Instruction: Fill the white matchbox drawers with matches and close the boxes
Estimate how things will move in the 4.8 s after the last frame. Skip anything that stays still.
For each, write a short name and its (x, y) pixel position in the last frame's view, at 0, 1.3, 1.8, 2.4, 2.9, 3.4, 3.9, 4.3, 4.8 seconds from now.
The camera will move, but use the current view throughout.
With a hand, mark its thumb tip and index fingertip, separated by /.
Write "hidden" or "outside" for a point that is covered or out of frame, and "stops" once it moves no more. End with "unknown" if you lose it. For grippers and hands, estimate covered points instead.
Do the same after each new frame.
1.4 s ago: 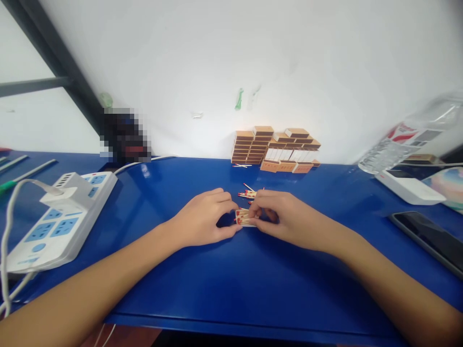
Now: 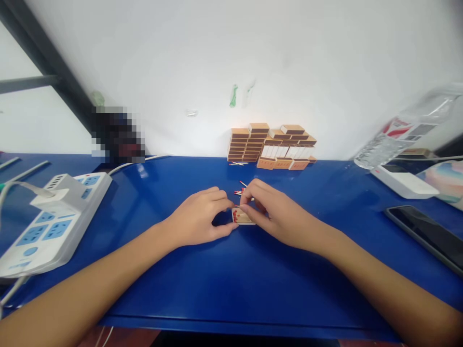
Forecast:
white matchbox drawer: (243, 216) (243, 214) (242, 214) (243, 216) (243, 218) (243, 218) (244, 217) (247, 217) (239, 203)
left hand: (236, 223)/(231, 217) (236, 222)/(233, 214) (237, 223)/(232, 215) (236, 222)/(232, 215) (238, 224)/(234, 217) (238, 224)/(234, 217) (238, 223)/(235, 216) (240, 223)/(237, 214) (234, 212)/(229, 203)
right hand: (244, 207)/(245, 211) (245, 210)/(249, 214) (244, 216)/(246, 220) (245, 210)/(247, 214) (242, 216)/(248, 220) (243, 215)/(247, 219) (246, 208)/(250, 212) (264, 192)/(264, 193) (265, 190)/(266, 193)

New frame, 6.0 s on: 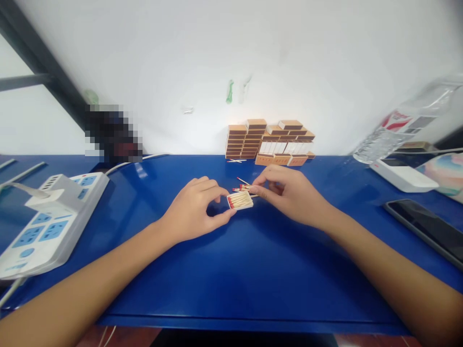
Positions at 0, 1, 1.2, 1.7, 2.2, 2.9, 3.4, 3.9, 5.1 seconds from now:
white matchbox drawer: (240, 200) (243, 212) (243, 214) (241, 211) stops
small bunch of matches: hidden hidden hidden hidden (246, 196) (248, 198) (241, 211) (240, 214) hidden
left hand: (233, 209)/(230, 200) (237, 221)/(236, 211) (237, 222)/(235, 212) (235, 219)/(233, 210) stops
right hand: (252, 187)/(253, 190) (256, 189)/(258, 195) (268, 186)/(266, 189) (268, 184)/(270, 188) (255, 192)/(259, 195) (255, 194)/(262, 200) (246, 207)/(251, 211) (243, 212)/(250, 214) (250, 222)/(256, 217)

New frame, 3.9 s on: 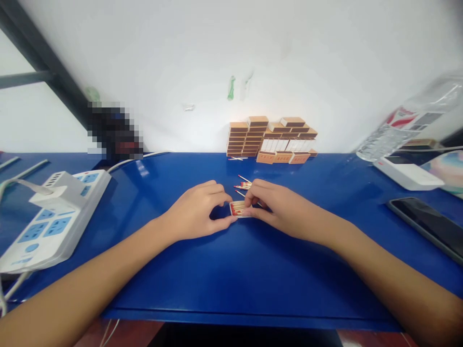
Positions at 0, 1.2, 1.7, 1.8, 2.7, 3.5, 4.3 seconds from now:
right hand: (244, 209)/(251, 211) (251, 219)/(257, 215) (250, 214)/(258, 217) (249, 215)/(256, 219) (261, 200)/(268, 205) (257, 193)/(266, 199) (245, 194)/(251, 198)

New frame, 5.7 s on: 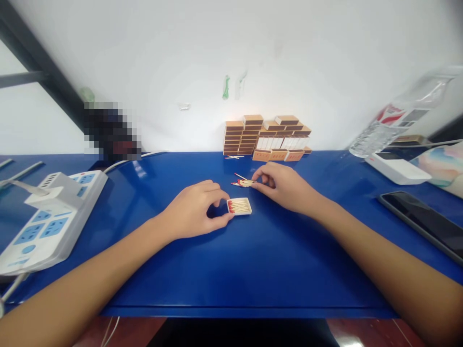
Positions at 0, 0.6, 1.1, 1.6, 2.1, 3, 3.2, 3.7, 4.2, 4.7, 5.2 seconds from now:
white matchbox drawer: (239, 206) (237, 206) (232, 200) (234, 203) (235, 203) (237, 207) (237, 207) (236, 208) (236, 209) (237, 204) (237, 204)
small bunch of matches: hidden (242, 188) (243, 187) (236, 200) hidden hidden hidden hidden hidden hidden hidden
left hand: (230, 215)/(229, 207) (228, 214)/(227, 206) (225, 208)/(223, 200) (227, 210)/(225, 203) stops
right hand: (253, 184)/(254, 183) (248, 187)/(253, 190) (251, 187)/(257, 191) (242, 199)/(246, 202) (247, 201)/(254, 205) (242, 203)/(246, 209) (243, 202)/(244, 208) (240, 208)/(242, 213) (237, 206)/(246, 212) (253, 183)/(257, 187) (244, 187)/(249, 190)

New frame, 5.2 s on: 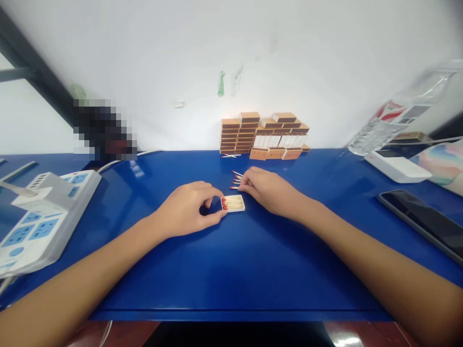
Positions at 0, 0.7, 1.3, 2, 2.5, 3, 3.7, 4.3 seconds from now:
small bunch of matches: hidden hidden hidden (240, 179) (240, 180) (230, 196) hidden hidden
right hand: (241, 185)/(246, 189) (243, 189)/(246, 194) (244, 182)/(249, 186) (248, 180)/(250, 183) (248, 179)/(250, 183) (240, 195)/(241, 201) (249, 176)/(251, 178) (243, 191)/(246, 197)

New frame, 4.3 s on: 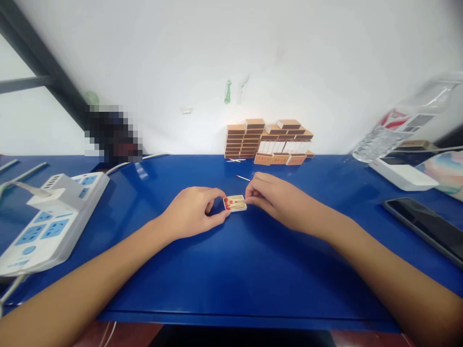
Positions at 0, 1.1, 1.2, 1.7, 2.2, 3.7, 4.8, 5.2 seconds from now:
red-tipped wooden match: (234, 160) (234, 160) (234, 160) (234, 160) (234, 160) (234, 160) (229, 166) (235, 201)
right hand: (249, 195)/(251, 201) (237, 207)/(239, 210) (236, 208)/(239, 211) (238, 205)/(242, 209) (248, 185)/(251, 189) (242, 202)/(240, 206) (236, 166)/(240, 170) (247, 203)/(252, 207)

